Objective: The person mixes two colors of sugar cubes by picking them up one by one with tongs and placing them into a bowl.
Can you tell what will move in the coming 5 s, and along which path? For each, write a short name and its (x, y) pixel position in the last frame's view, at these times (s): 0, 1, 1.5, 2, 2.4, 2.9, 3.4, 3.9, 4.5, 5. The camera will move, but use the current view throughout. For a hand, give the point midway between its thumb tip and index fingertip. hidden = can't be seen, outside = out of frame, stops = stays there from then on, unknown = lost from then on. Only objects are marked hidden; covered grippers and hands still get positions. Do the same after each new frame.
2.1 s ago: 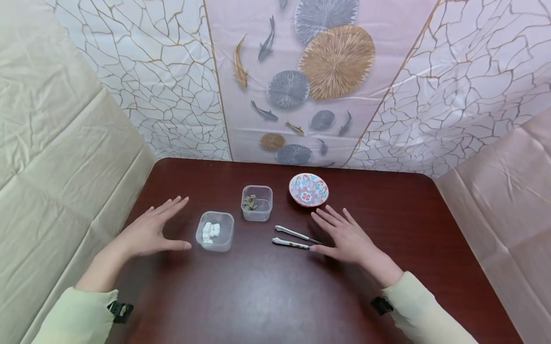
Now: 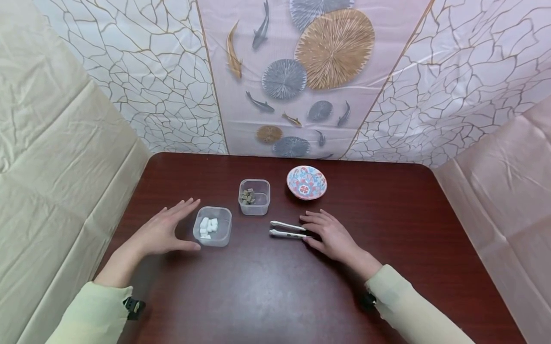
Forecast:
white tongs with leaf pattern: (301, 232) (303, 224) (304, 222) (302, 220) (297, 219) (276, 214) (256, 210) (239, 213) (229, 212) (225, 214)
right hand: (308, 231) (312, 223) (311, 225) (311, 225) (307, 224) (287, 217) (268, 214) (255, 216) (246, 213) (242, 213)

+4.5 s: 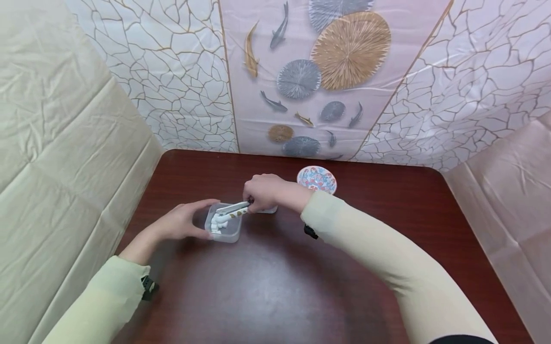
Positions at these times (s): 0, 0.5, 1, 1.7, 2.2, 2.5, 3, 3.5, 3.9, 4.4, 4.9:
white tongs with leaf pattern: (241, 208) (237, 210) (233, 212) (231, 216) (232, 215) (232, 215) (232, 214) (235, 210) (241, 207) (258, 202) (284, 190)
white sugar cube: hidden hidden hidden hidden hidden hidden hidden (214, 216) (218, 213) (231, 205) (256, 192)
right hand: (257, 210) (254, 210) (250, 212) (246, 214) (247, 212) (246, 213) (246, 212) (248, 210) (259, 207) (276, 201) (299, 194)

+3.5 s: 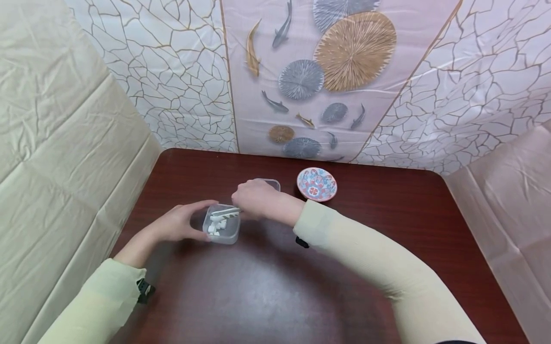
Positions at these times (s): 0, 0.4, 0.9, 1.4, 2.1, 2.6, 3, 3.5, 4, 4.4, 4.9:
white tongs with leaf pattern: (233, 212) (240, 209) (257, 204) (284, 192) (330, 180) (332, 179) (329, 179) (327, 178) (301, 188) (278, 200) (258, 205)
white sugar cube: (213, 218) (217, 215) (230, 207) (256, 194) (306, 177) (309, 177) (308, 177) (318, 190) stops
right hand: (247, 212) (258, 209) (276, 204) (299, 197) (338, 185) (341, 184) (338, 183) (336, 181) (315, 194) (293, 203) (275, 207)

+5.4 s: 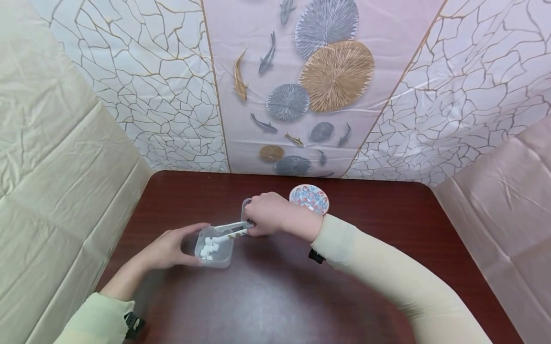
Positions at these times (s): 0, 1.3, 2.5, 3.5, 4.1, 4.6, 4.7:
white tongs with leaf pattern: (241, 228) (223, 235) (247, 223) (305, 205) (323, 197) stops
white sugar cube: hidden hidden (218, 231) (274, 206) (296, 196) (308, 205) (308, 205)
right hand: (259, 228) (238, 231) (262, 224) (316, 208) (330, 199) stops

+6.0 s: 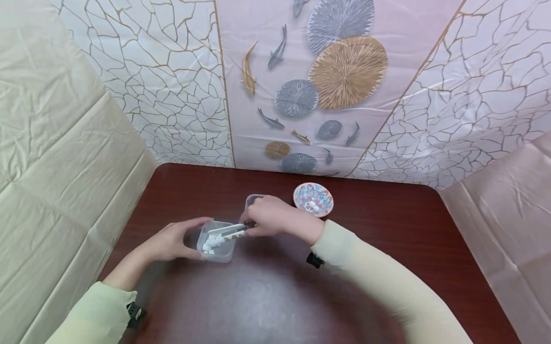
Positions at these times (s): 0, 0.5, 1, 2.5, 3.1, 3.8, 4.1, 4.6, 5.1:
white tongs with leaf pattern: (238, 230) (230, 235) (227, 237) (283, 212) (325, 196) (327, 198) (327, 201) (321, 197) (289, 211)
white sugar cube: hidden hidden hidden (252, 213) (296, 194) (302, 196) (304, 199) (308, 205) (308, 205)
right hand: (252, 231) (247, 233) (241, 235) (296, 215) (334, 199) (336, 201) (336, 203) (329, 199) (300, 215)

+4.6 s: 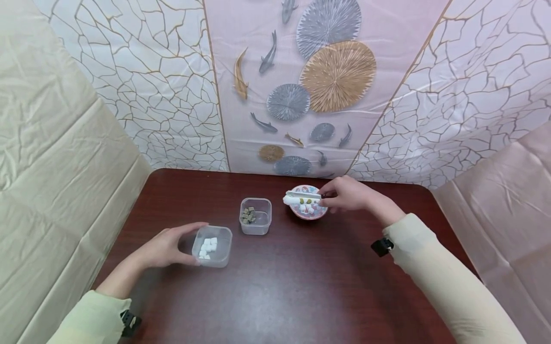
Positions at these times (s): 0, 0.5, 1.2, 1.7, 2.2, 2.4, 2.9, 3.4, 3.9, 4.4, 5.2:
white tongs with leaf pattern: (315, 199) (284, 214) (240, 228) (232, 234) (227, 237) (225, 237) (222, 239) (220, 240) (225, 237) stops
right hand: (323, 200) (295, 217) (256, 228) (248, 233) (241, 232) (239, 230) (234, 231) (233, 230) (242, 234) stops

